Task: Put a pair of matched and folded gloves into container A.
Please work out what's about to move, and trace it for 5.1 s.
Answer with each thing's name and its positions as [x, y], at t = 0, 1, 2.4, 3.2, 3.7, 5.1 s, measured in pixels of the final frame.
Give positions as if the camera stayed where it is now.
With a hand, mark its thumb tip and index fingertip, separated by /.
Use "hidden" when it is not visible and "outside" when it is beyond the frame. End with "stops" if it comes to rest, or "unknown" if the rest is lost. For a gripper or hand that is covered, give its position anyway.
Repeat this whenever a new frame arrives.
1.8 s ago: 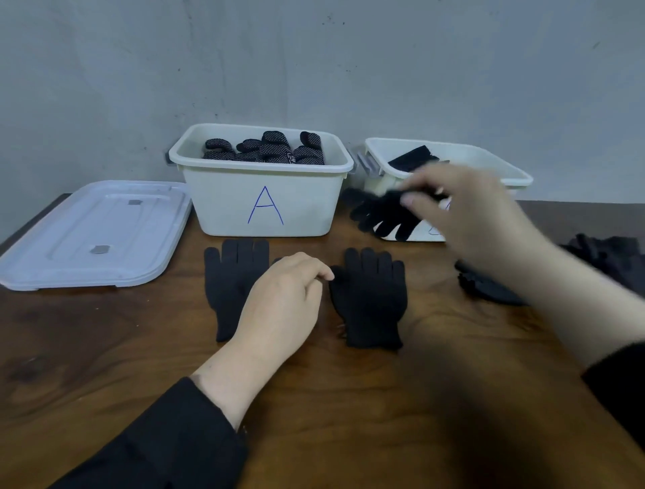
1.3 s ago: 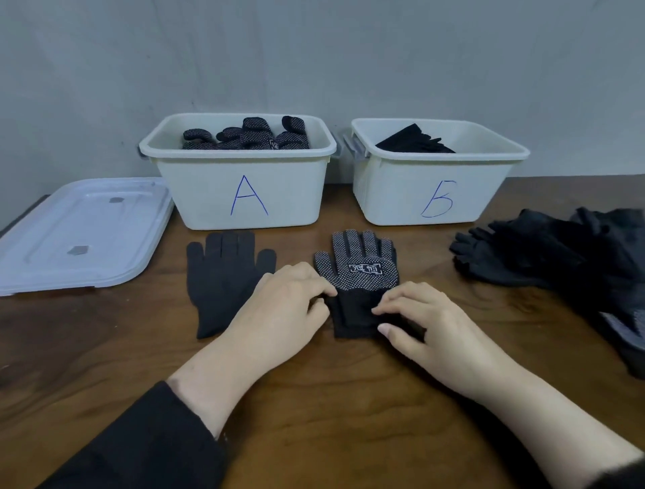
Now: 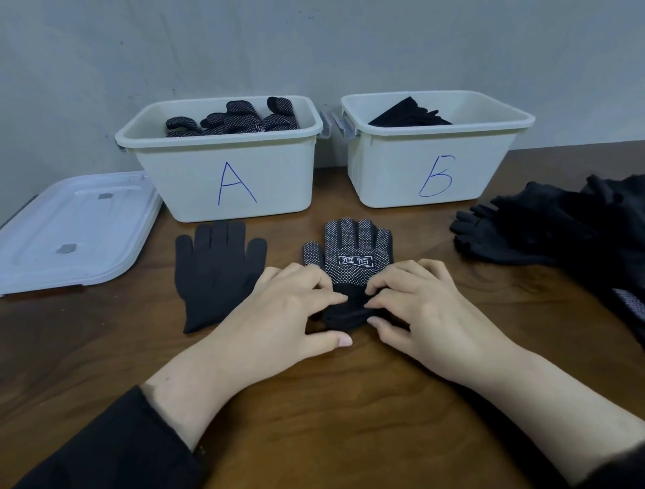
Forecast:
black glove with white grip dots: [351, 270] [353, 262] [353, 259] [352, 255] [355, 254] [370, 275]
left hand: [354, 336]/[354, 292] [342, 276]/[341, 251] [336, 259]/[338, 248] [341, 276]/[345, 252] [344, 271]/[348, 236] [348, 267]/[346, 253]
right hand: [369, 319]/[366, 313] [370, 285]/[366, 261] [373, 261]/[373, 247] [370, 274]/[364, 260] [372, 263]/[362, 250] [352, 273]/[341, 265]

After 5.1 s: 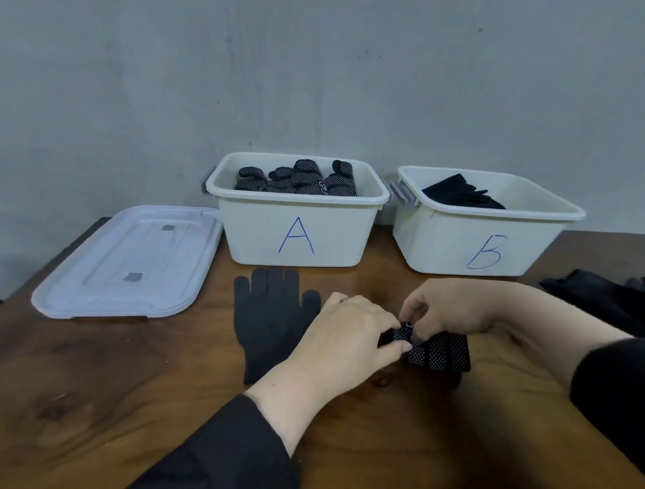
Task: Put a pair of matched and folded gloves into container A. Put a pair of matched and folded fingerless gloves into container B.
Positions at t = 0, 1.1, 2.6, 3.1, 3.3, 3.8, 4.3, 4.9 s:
black glove with white grip dots: [431, 348] [261, 182] [247, 177] stops
black fingerless glove: hidden hidden outside outside outside [488, 275] [443, 316] [455, 323]
left hand: [413, 338]/[405, 320] [231, 217]/[225, 189] [508, 337]/[516, 317] [531, 354]/[530, 321] [530, 352]/[530, 318] [439, 296]/[439, 269] [438, 350]/[435, 313] [453, 365]/[433, 334]
right hand: [409, 341]/[396, 330] [257, 173]/[265, 170] [570, 335]/[548, 330] outside outside [491, 299]/[485, 276] [450, 348]/[433, 341] [473, 331]/[459, 336]

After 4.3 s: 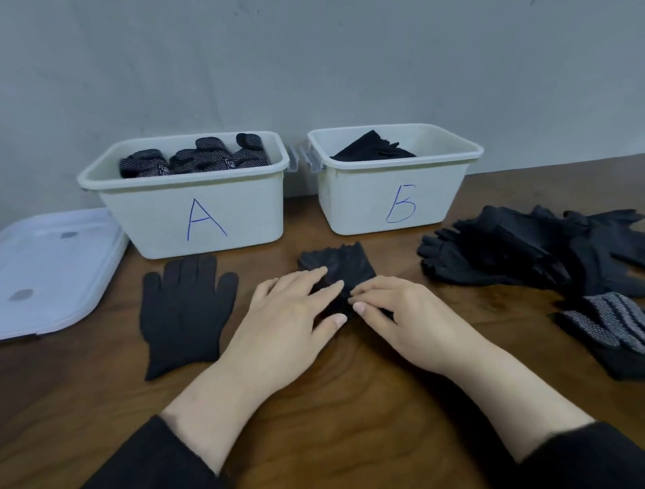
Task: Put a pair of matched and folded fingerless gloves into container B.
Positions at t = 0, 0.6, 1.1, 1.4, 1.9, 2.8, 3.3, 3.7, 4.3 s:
black fingerless glove: [341, 272] [347, 277] [356, 280] [338, 293] [338, 293] [338, 293] [338, 293] [338, 293] hidden
black fingerless glove with 5.11 strap: hidden hidden [499, 229] [492, 231] [521, 190] [331, 267] [388, 242] [361, 183] [331, 276]
left hand: [342, 306]/[343, 271] [356, 317]/[349, 292] [341, 296]/[340, 271] [285, 263]/[291, 245] [301, 269]/[311, 248] [309, 258]/[326, 250] [302, 278]/[320, 267] [280, 273]/[297, 268] [324, 285]/[325, 284]
right hand: [358, 302]/[347, 298] [375, 282]/[367, 289] [485, 234]/[495, 223] [498, 227]/[510, 230] [541, 166]/[534, 172] [339, 248]/[337, 267] [400, 217]/[393, 213] [383, 160]/[374, 166] [346, 305]/[333, 286]

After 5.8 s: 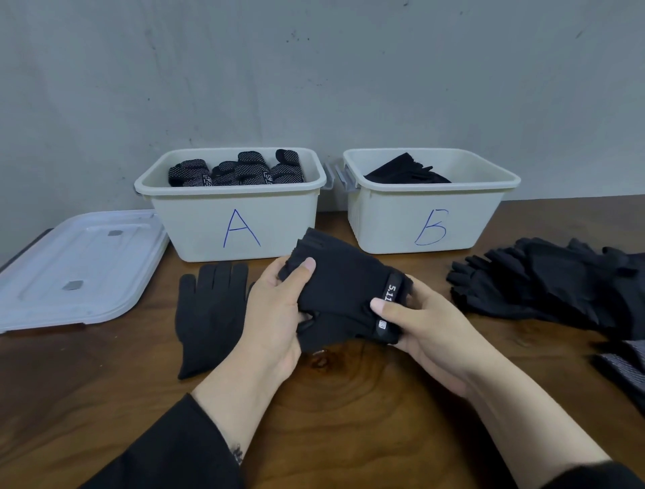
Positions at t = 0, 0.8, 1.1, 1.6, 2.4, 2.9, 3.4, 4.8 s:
black fingerless glove with 5.11 strap: [345, 290] [459, 98] [401, 137] [398, 172] stops
black fingerless glove: hidden hidden hidden hidden [574, 273] [574, 273] [485, 297] [405, 296]
left hand: [314, 260]/[315, 253] [346, 230]/[354, 222] [341, 228]/[349, 223] [343, 231]/[351, 228] [410, 281]/[416, 272] [450, 311]/[456, 298] [436, 296]/[436, 275] [371, 279]/[366, 252]
right hand: [374, 301]/[368, 276] [488, 68]/[488, 53] [426, 110]/[429, 111] [411, 142]/[424, 160] [458, 299]/[444, 294] [535, 295]/[557, 271] [487, 297]/[471, 283] [440, 317]/[428, 309]

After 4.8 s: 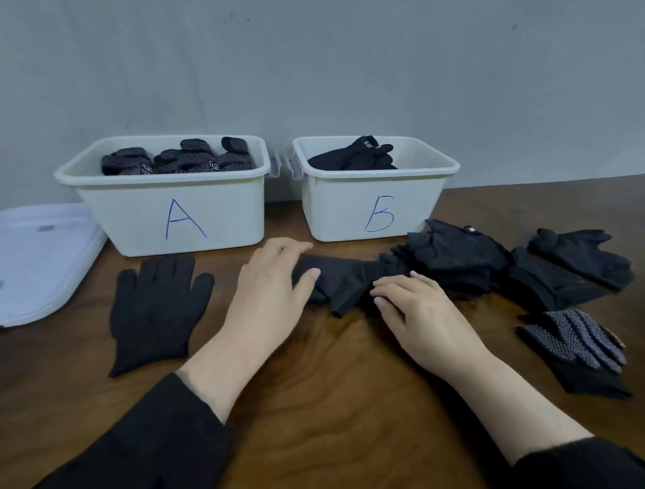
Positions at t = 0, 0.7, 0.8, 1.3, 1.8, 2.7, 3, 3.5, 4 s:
black fingerless glove: [341, 280] [292, 287] [284, 280] [291, 278] [277, 284] stops
black fingerless glove with 5.11 strap: [453, 252] [453, 252] [453, 252] [453, 252] [453, 252] [472, 205] [432, 213] [309, 230] [289, 282]
left hand: [312, 265]/[308, 239] [262, 290]/[281, 281] [298, 305]/[303, 295] [315, 307]/[313, 285] [341, 310]/[341, 286] [335, 311]/[338, 294] [324, 302]/[331, 281] [202, 268]/[217, 254] [293, 313]/[293, 282]
right hand: [381, 299]/[371, 293] [326, 317]/[315, 297] [322, 319]/[311, 303] [335, 303]/[326, 291] [437, 276]/[440, 255] [513, 164]/[520, 199] [469, 175]/[448, 193] [339, 198]/[322, 210] [325, 272]/[324, 269]

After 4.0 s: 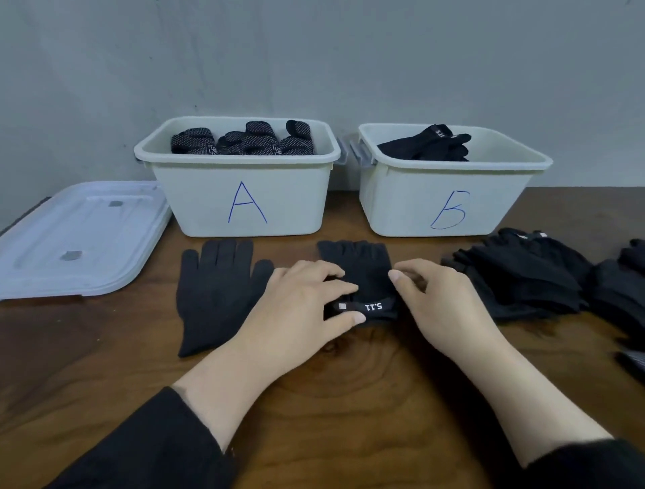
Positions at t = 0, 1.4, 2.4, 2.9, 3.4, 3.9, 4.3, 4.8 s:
black fingerless glove: [375, 320] [377, 306] [384, 315] hidden hidden hidden hidden hidden
black fingerless glove with 5.11 strap: [361, 277] [364, 263] [378, 263] [400, 239] [414, 256] [509, 110] [436, 75] [408, 149]
left hand: [365, 311]/[362, 278] [366, 299]/[369, 277] [365, 294]/[355, 275] [381, 262]/[366, 223] [380, 267]/[357, 206] [355, 221]/[359, 210] [351, 215]/[360, 212] [353, 217]/[361, 216]
right hand: [396, 270]/[392, 267] [398, 265]/[399, 255] [400, 277]/[401, 229] [418, 251]/[453, 195] [431, 228]/[410, 228] [530, 72]/[520, 68] [457, 58]/[454, 56] [400, 141]/[397, 134]

